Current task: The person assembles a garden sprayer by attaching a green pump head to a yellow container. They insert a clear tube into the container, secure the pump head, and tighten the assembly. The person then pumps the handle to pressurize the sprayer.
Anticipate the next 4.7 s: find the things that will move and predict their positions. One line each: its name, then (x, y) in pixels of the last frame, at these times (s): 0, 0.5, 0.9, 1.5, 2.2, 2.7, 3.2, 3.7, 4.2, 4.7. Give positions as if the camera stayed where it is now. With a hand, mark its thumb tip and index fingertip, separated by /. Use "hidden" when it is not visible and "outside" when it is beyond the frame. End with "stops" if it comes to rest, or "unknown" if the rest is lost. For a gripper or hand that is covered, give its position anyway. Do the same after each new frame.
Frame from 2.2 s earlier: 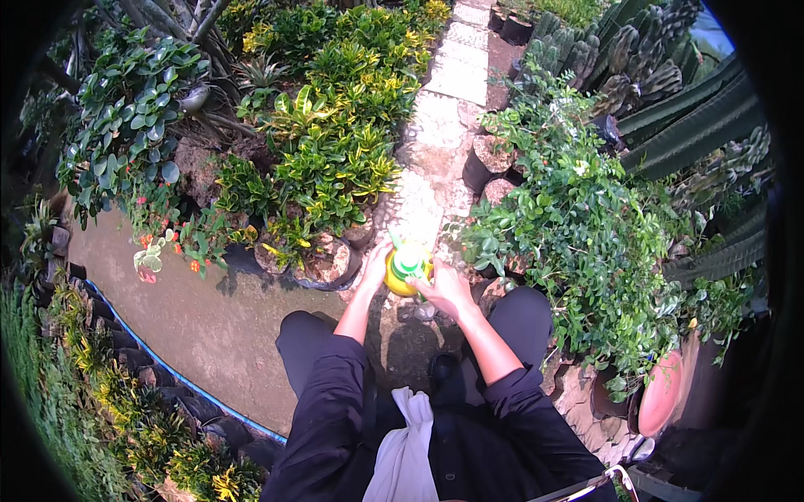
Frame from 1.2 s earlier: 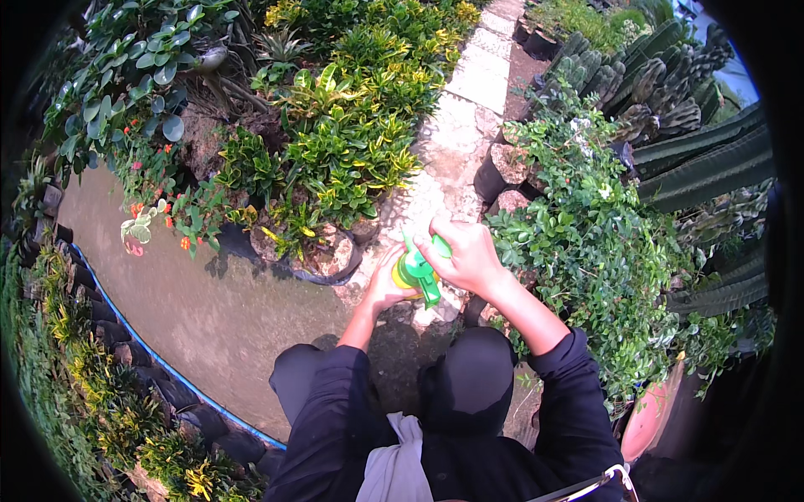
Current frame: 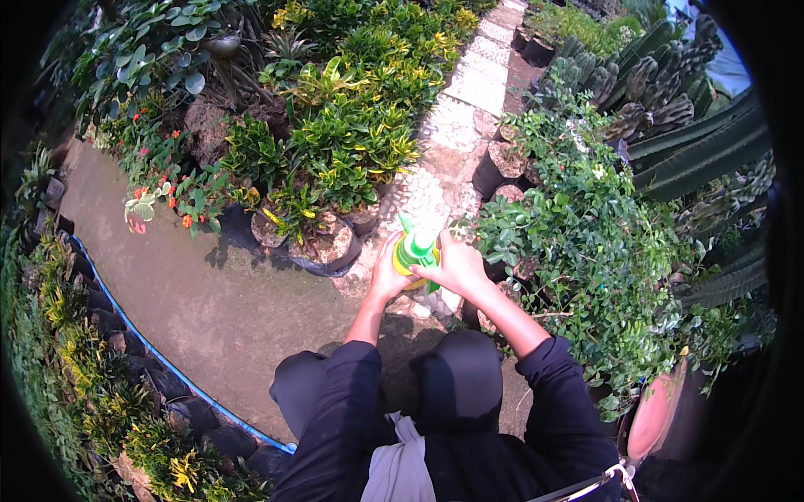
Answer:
green sprayer pump head with clear tube: (416, 251) (419, 254) (418, 251) (435, 234) (423, 239) (423, 243) (420, 239) (456, 164) (517, 159) (507, 218)
left hand: (422, 274)/(401, 232) (424, 276)/(401, 234) (428, 276)/(406, 233) (418, 291)/(401, 259) (374, 270)/(374, 251) (346, 258)/(340, 247) (351, 258)/(345, 247) (362, 242)/(358, 230) (370, 211)/(372, 196) (379, 210)/(377, 190)
right hand: (421, 266)/(437, 247) (439, 279)/(446, 260) (445, 255)/(424, 231) (384, 273)/(391, 262) (413, 203)/(424, 216) (437, 299)/(450, 280) (405, 218)/(418, 216) (456, 119)/(467, 125) (557, 116)/(541, 116) (543, 189)/(511, 186)

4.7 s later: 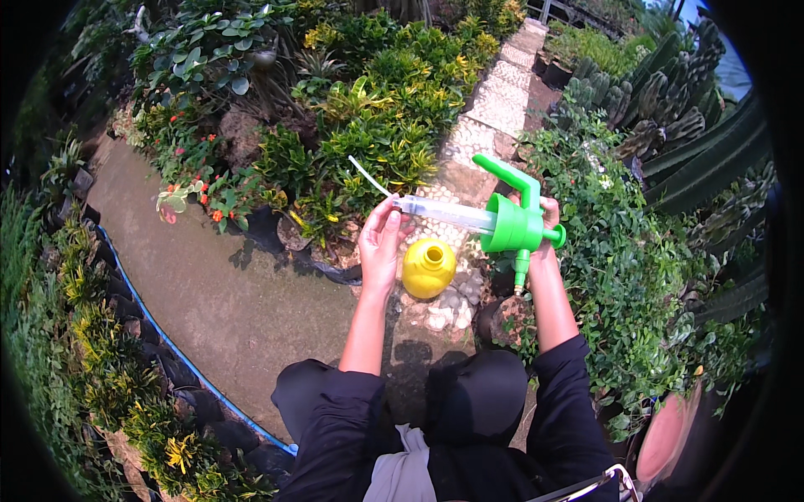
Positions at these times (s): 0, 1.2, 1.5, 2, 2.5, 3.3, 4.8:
green sprayer pump head with clear tube: (513, 223) (448, 227) (452, 229) (452, 234) (487, 247) (499, 258) (511, 264)
left hand: (395, 212)/(394, 196) (346, 214)/(351, 201) (350, 212)/(354, 193) (355, 215)/(364, 200) (416, 228)/(422, 214) (479, 267)/(483, 244) (515, 312)/(527, 290)
right hand: (548, 197)/(518, 195) (552, 219)/(548, 231) (541, 229)/(536, 237) (538, 234)/(532, 243) (525, 241)/(517, 248) (521, 241)/(503, 238) (513, 246)/(507, 250)

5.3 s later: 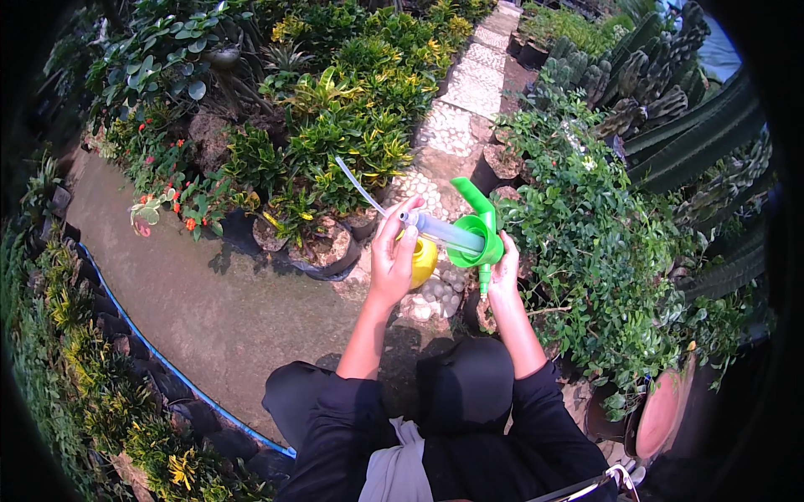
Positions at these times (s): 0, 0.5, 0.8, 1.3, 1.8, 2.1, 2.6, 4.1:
green sprayer pump head with clear tube: (475, 240) (474, 231) (479, 233) (482, 233) (482, 233) (489, 233) (506, 244) (470, 233)
left hand: (416, 225)/(414, 197) (354, 214)/(316, 197) (318, 214)/(307, 203) (320, 214)/(315, 208) (328, 216)/(321, 209) (325, 215)/(319, 206) (324, 220)/(335, 208) (399, 230)/(399, 217)
right hand: (503, 229)/(494, 230) (515, 228)/(507, 237) (525, 227)/(518, 235) (529, 227)/(522, 236) (529, 228)/(523, 236) (538, 226)/(530, 236) (542, 212)/(536, 227) (542, 213)/(537, 224)

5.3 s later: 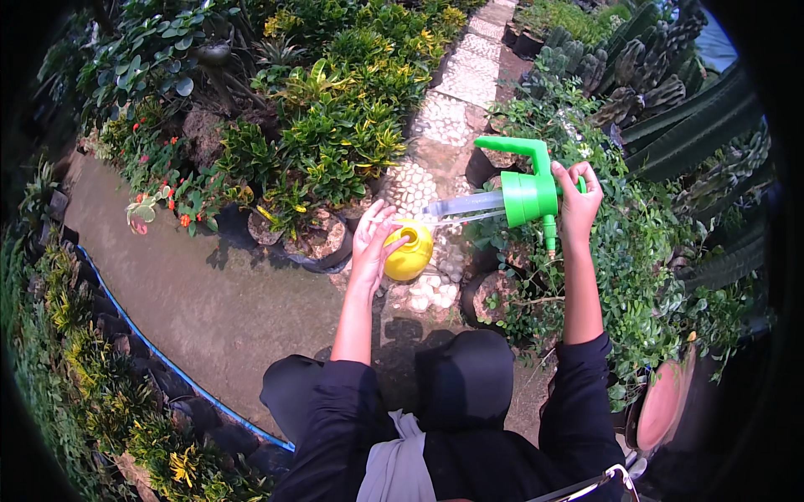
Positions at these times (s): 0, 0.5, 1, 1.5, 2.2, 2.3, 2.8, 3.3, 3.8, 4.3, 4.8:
green sprayer pump head with clear tube: (526, 197) (479, 172) (458, 172) (419, 189) (404, 227) stops
left hand: (386, 219)/(382, 201) (375, 218)/(372, 210) (376, 220)/(374, 211) (376, 221)/(375, 213) (383, 229)/(379, 213) (397, 236)/(389, 215) (411, 248)/(396, 215) (338, 234)/(330, 226) (340, 241)/(334, 233) (352, 256)/(349, 240) (392, 273)/(367, 245)
right hand: (558, 163)/(573, 183) (493, 126)/(513, 129) (460, 115)/(483, 113) (407, 146)/(417, 139) (397, 208)/(398, 199) (397, 212)/(401, 204) (404, 203)/(390, 196) (458, 251)/(454, 258) (440, 269)/(444, 269) (441, 250)/(446, 245) (447, 232)/(448, 214)

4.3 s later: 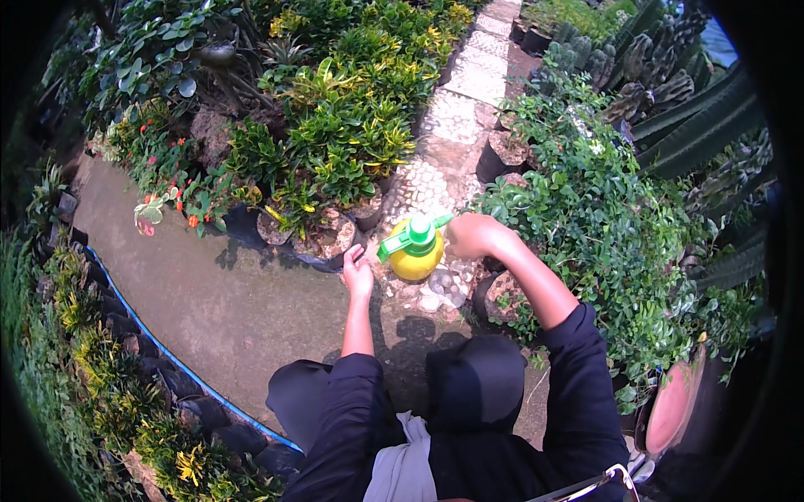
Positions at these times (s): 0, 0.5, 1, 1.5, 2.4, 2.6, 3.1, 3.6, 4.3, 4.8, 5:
left hand: (364, 258)/(361, 243) (405, 276)/(379, 247) (431, 271)/(395, 232) (436, 265)/(400, 226) stops
right hand: (454, 253)/(459, 249) (460, 235)/(462, 217) (422, 248)/(447, 243) (406, 228)/(421, 203) (413, 213)/(420, 215) (423, 178)/(433, 185) (414, 209)/(422, 213) (416, 222)/(435, 224) (434, 243)/(431, 261) (433, 237)/(444, 233) (415, 234)/(418, 218)

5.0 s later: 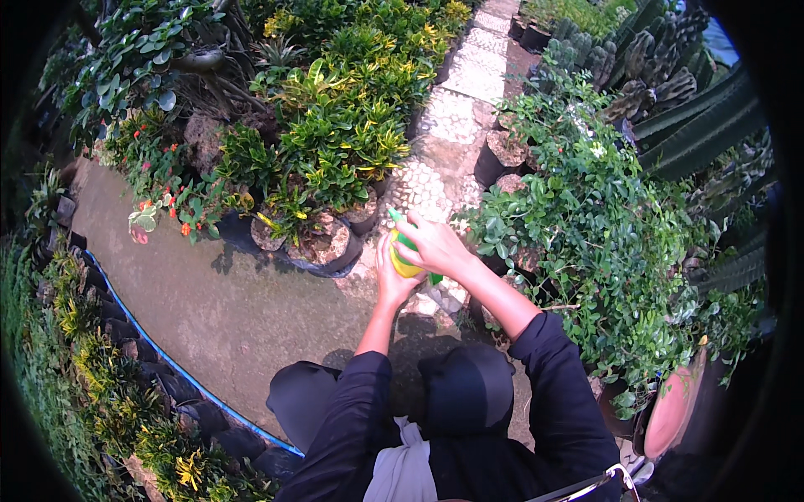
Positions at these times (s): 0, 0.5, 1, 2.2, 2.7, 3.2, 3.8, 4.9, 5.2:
right hand: (403, 243)/(406, 227) (399, 225)/(409, 225) (401, 225)/(409, 227) (403, 228)/(398, 210) (410, 186)/(386, 167) (403, 226)/(392, 219) (426, 252)/(423, 270) (433, 238)/(430, 250) (394, 204)/(401, 213)

